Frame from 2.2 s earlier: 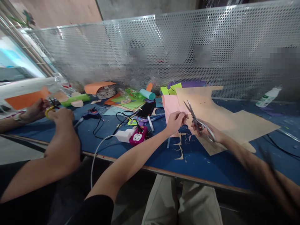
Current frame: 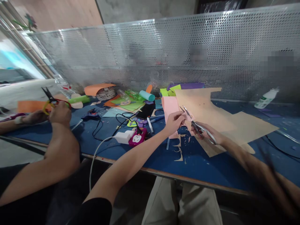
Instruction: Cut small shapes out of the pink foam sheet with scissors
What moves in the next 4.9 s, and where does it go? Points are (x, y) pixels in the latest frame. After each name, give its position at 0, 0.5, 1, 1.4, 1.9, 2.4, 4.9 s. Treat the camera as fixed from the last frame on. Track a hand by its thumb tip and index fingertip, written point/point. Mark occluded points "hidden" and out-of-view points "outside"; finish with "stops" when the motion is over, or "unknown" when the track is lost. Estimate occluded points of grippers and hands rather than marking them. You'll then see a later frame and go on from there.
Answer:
small pink foam cutout: (187, 115) (189, 118) (189, 118) (189, 119) (190, 117) (190, 118) (190, 125)
left hand: (187, 115)/(185, 122) (188, 115)/(188, 123) (188, 116)/(187, 124) (188, 116)/(185, 123) (190, 114)/(184, 122) (190, 115)/(184, 122) (189, 127)/(184, 128)
right hand: (205, 135)/(191, 129) (205, 134)/(191, 130) (205, 135)/(194, 133) (207, 133)/(194, 131) (208, 133)/(194, 131) (208, 133)/(194, 130) (236, 146)/(237, 139)

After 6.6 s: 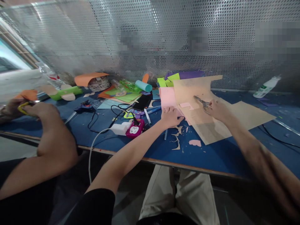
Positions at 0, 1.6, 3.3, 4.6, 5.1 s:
silver metal scissors: (203, 103) (210, 106) stops
small pink foam cutout: (195, 142) (195, 142) (177, 103) (186, 108) (187, 107)
small pink foam rectangle: (185, 105) (185, 105) (181, 104) (190, 107) (193, 105)
left hand: (183, 117)/(176, 112) (197, 137)/(192, 133) (178, 100)/(177, 105) (185, 109)/(186, 111) (187, 109)/(183, 112)
right hand: (206, 108)/(207, 106) (188, 114)/(185, 114) (176, 108)/(181, 109) (190, 107)/(188, 110) (189, 108)/(185, 108)

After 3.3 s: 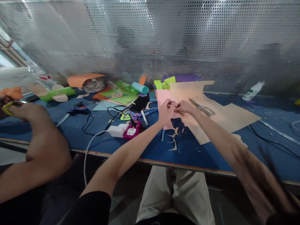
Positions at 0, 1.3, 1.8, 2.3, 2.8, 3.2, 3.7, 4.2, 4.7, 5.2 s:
small pink foam cutout: (173, 105) (182, 110) (183, 109) (183, 110) (180, 108) (178, 106) (183, 110) stops
small pink foam rectangle: (178, 106) (186, 109) (188, 107) (189, 108) (186, 104) (187, 110) (186, 111) (187, 107) (187, 104) (184, 106)
left hand: (174, 102)/(173, 107) (181, 111)/(182, 113) (183, 111)/(179, 114) (182, 107)/(182, 107) (179, 104)/(179, 107) (176, 100)/(178, 108) (184, 107)/(184, 108) (187, 108)/(178, 114) (184, 107)/(183, 109) (184, 106)/(181, 109)
right hand: (173, 110)/(178, 111) (186, 110)/(184, 112) (184, 110)/(181, 110) (184, 110)/(181, 111) (184, 110)/(186, 114) (185, 110)/(190, 115) (187, 109)/(187, 111) (188, 108)/(188, 110) (191, 105)/(192, 108) (187, 109)/(188, 110)

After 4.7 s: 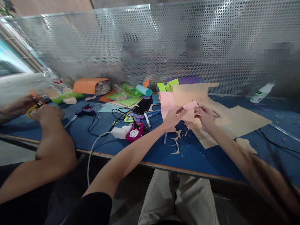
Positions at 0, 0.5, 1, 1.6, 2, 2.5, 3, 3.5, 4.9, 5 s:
small pink foam rectangle: (190, 106) (187, 108) (189, 110) (188, 112) (191, 109) (189, 111) stops
left hand: (187, 109)/(186, 111) (187, 108)/(185, 111) (187, 108)/(182, 112) (188, 109)/(180, 110) (183, 106)/(180, 107) (188, 110)/(187, 112) (186, 109)/(187, 110) (186, 110)/(189, 108) (189, 113)/(191, 111) (189, 113)/(190, 112)
right hand: (195, 107)/(196, 110) (191, 111)/(191, 112) (191, 110)/(191, 112) (191, 110)/(192, 114) (195, 107)/(195, 111) (191, 110)/(192, 113) (190, 112)/(193, 105) (190, 111)/(189, 110) (190, 112)/(191, 114) (190, 111)/(191, 114)

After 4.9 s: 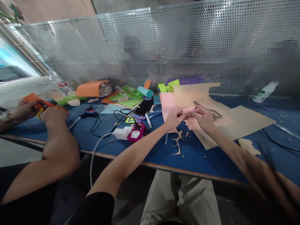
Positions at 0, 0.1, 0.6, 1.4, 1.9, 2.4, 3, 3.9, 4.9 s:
silver metal scissors: (211, 112) (211, 112) (211, 112) (211, 112) (211, 112) (211, 112) (204, 108) (196, 113) (191, 116)
small pink foam cutout: (187, 111) (187, 111) (187, 112) (187, 111) (186, 111) (186, 113) (183, 110) (175, 106) (180, 110)
left hand: (190, 113)/(192, 112) (190, 113)/(191, 112) (190, 113)/(190, 113) (189, 111)/(188, 113) (188, 110)/(182, 115) unknown
right hand: (191, 112)/(192, 114) (191, 112)/(193, 114) (192, 112)/(193, 114) (191, 112)/(194, 111) (191, 112)/(194, 117) (190, 113)/(191, 117) (201, 112)/(201, 112) (196, 117)/(197, 119) (192, 120)/(192, 122)

